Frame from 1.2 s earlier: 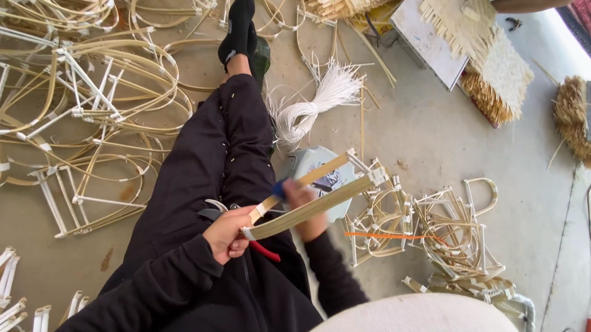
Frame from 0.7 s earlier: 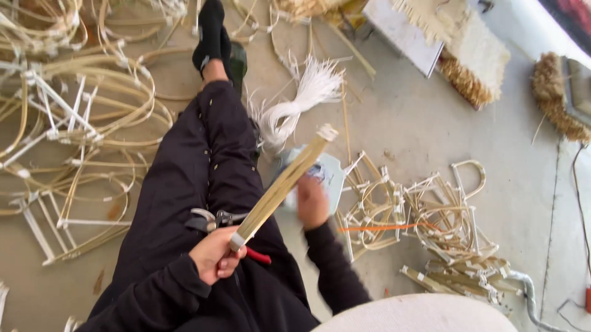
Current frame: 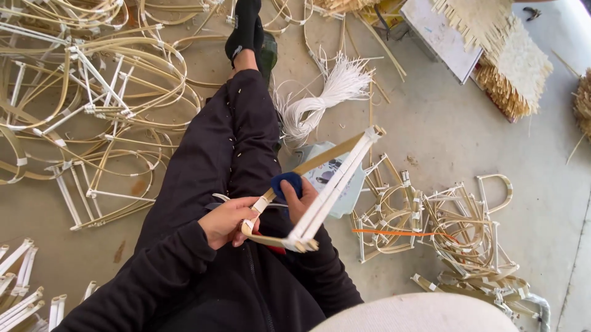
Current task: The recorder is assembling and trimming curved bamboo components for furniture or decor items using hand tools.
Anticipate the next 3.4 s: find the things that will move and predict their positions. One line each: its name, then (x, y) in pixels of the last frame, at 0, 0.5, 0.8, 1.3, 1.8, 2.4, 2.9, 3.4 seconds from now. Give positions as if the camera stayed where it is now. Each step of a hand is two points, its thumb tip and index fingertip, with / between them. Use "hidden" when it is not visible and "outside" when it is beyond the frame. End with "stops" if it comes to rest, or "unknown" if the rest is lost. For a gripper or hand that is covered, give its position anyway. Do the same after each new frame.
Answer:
U-shaped bamboo frame with white crossbars: (309, 192) (299, 184) (298, 185) (279, 235) (241, 207) (243, 172) (233, 181) hidden
dark blue cloth: (287, 184) (275, 191) (277, 195) (278, 187) (319, 172) (340, 170) stops
left hand: (255, 212)/(267, 200) (257, 215)/(266, 213) (259, 215)/(270, 212) (260, 215)/(269, 212) (249, 206)/(256, 201) (195, 179)/(221, 191) (207, 185)/(216, 183) (125, 171)/(131, 173)
right hand: (281, 184)/(282, 180) (267, 192)/(273, 186) (272, 190)/(273, 187) (267, 199)/(268, 192) (312, 172)/(312, 173) (292, 187)/(283, 195) (271, 227)/(274, 226) (355, 214)/(359, 206)

